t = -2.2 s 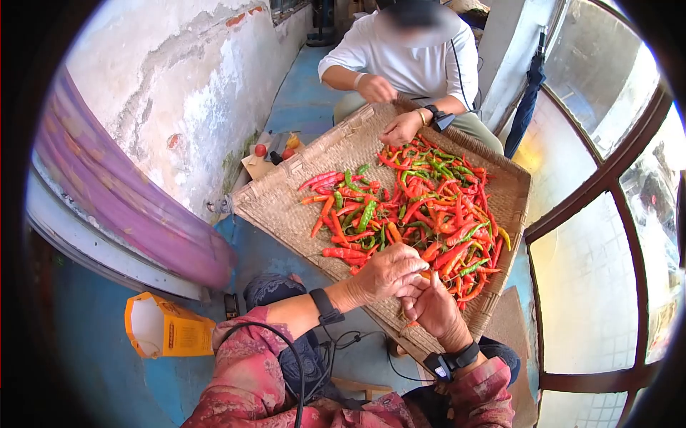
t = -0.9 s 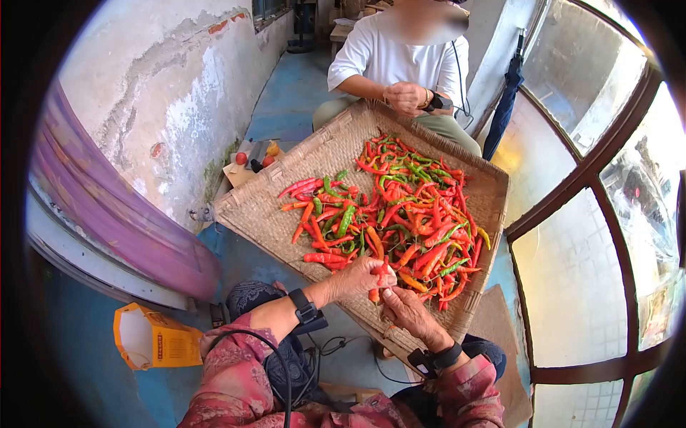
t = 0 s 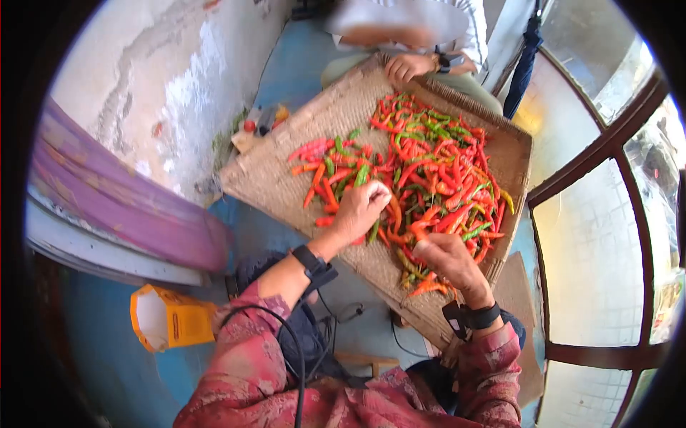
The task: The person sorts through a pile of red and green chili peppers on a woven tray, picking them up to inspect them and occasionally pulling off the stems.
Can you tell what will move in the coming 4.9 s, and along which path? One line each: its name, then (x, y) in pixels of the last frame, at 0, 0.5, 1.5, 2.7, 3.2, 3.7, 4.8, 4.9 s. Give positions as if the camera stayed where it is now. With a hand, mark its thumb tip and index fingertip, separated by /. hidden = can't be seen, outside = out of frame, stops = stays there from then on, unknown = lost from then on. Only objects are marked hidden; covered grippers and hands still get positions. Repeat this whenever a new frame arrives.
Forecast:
orange chili pepper: (394, 212) (394, 212) (394, 247) hidden hidden hidden hidden hidden
left hand: (394, 198)/(389, 202) (383, 205)/(388, 198) (398, 210)/(396, 226) (404, 245)/(411, 240) (405, 223)/(402, 211) (374, 231)/(383, 224) (385, 195)/(385, 193) (393, 197)/(394, 196)
right hand: (420, 244)/(418, 254) (400, 269)/(395, 265) (401, 261)/(405, 266) (411, 256)/(417, 230) (439, 235)/(435, 233) (420, 249)/(413, 245) (412, 241)/(415, 226) (409, 242)/(416, 225)

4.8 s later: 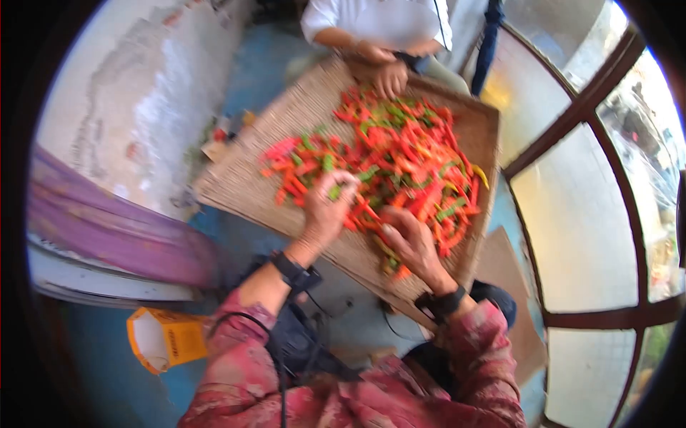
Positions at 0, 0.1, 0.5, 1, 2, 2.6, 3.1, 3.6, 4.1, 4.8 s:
slender green chili pepper: (338, 190) (346, 192) (357, 190) (376, 220) (340, 185) (391, 214) hidden hidden hidden hidden
plump red chili pepper: hidden hidden hidden hidden hidden hidden hidden (415, 191) (364, 206) hidden
left hand: (353, 184)/(353, 182) (361, 185)/(362, 184) (369, 190)/(371, 186) (383, 221)/(393, 208) (354, 181)/(354, 177) (379, 200)/(380, 198) (353, 178)/(364, 184) (370, 206)/(365, 200) (374, 218)/(371, 216) (346, 195)/(356, 166)
right hand: (385, 227)/(387, 211) (383, 228)/(388, 210) (389, 228)/(393, 226) (395, 229)/(393, 223) (424, 195)/(415, 206) (406, 211)/(393, 215) (378, 234)/(372, 228) (429, 184)/(408, 180) (384, 236)/(383, 230) (403, 218)/(395, 219)

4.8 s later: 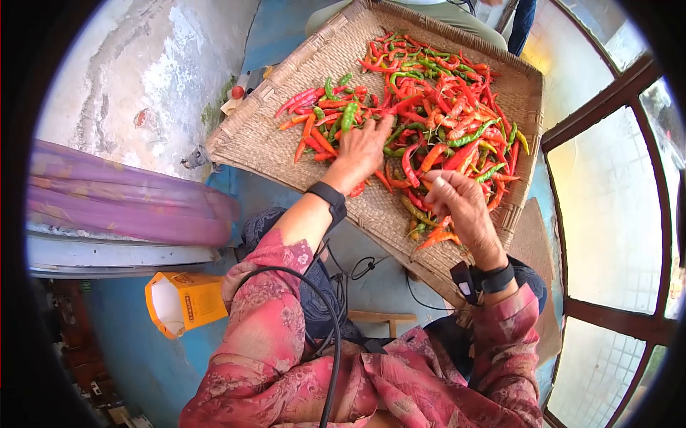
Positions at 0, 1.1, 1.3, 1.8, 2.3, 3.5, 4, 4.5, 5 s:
bunch of green and orange chilies: hidden (396, 132) (379, 104) (414, 98) (370, 125) hidden hidden hidden hidden
small green chili pepper: hidden hidden hidden hidden hidden (414, 158) (435, 183) hidden hidden
left hand: (373, 150)/(384, 119) (406, 126)/(412, 122) (380, 88)/(388, 83) (409, 75)/(417, 75) (387, 121)/(385, 121) (420, 176)/(416, 178) (429, 196)/(419, 204) (415, 186)/(406, 196) (407, 175)/(406, 182)
right hand: (436, 179)/(427, 179) (409, 188)/(405, 176) (388, 210)/(386, 194) (367, 213)/(368, 201) (419, 190)/(418, 197) (413, 184)/(426, 158) (449, 178)/(445, 177) (479, 165)/(501, 142) (431, 215)/(432, 204)

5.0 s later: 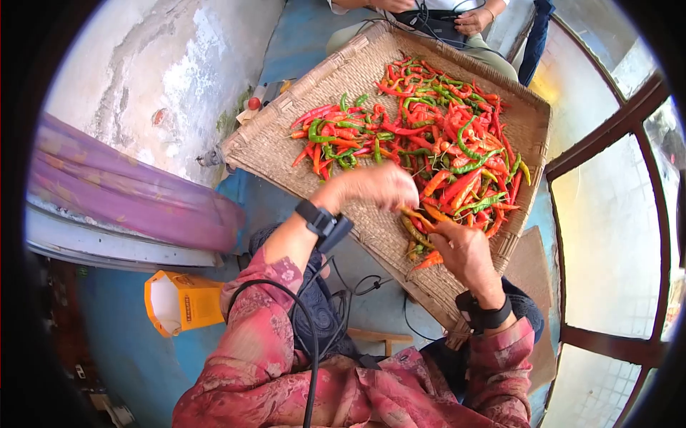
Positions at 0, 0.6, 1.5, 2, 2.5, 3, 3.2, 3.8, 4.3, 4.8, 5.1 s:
curved green chili pepper: hidden hidden (413, 182) (438, 187) (426, 204) (407, 186) (419, 190) hidden hidden hidden hidden
long red chili pepper: hidden hidden (425, 159) (430, 160) (426, 170) (406, 149) (422, 167) (416, 188) (434, 195) (451, 201) hidden
left hand: (414, 200)/(412, 206) (384, 169)/(388, 149) (416, 185)/(421, 162) (424, 183)/(421, 160) (436, 189)/(437, 184) (417, 171)/(421, 160) (428, 186)/(434, 177) (405, 161)/(425, 176) (440, 242)/(458, 192) (440, 233)/(477, 220) (461, 204)/(482, 192)
right hand: (434, 239)/(436, 229) (469, 213)/(471, 202) (429, 224)/(438, 197) (436, 212)/(438, 207) (430, 221)/(431, 222) (433, 204)/(434, 199) (414, 210)/(418, 208) (435, 213)/(437, 222) (475, 199)/(487, 183) (505, 237)/(538, 210) (493, 236)/(522, 210)

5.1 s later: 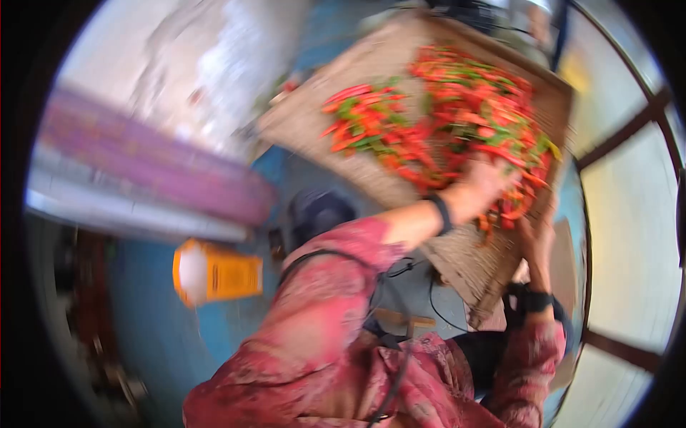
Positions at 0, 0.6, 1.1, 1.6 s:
left hand: (491, 181)/(511, 170) (502, 183)/(504, 168) (499, 181)/(501, 170) (487, 155)/(489, 151)
right hand: (521, 214)/(551, 191) (480, 214)/(508, 185) (342, 230)/(325, 214) (340, 213)/(334, 203)

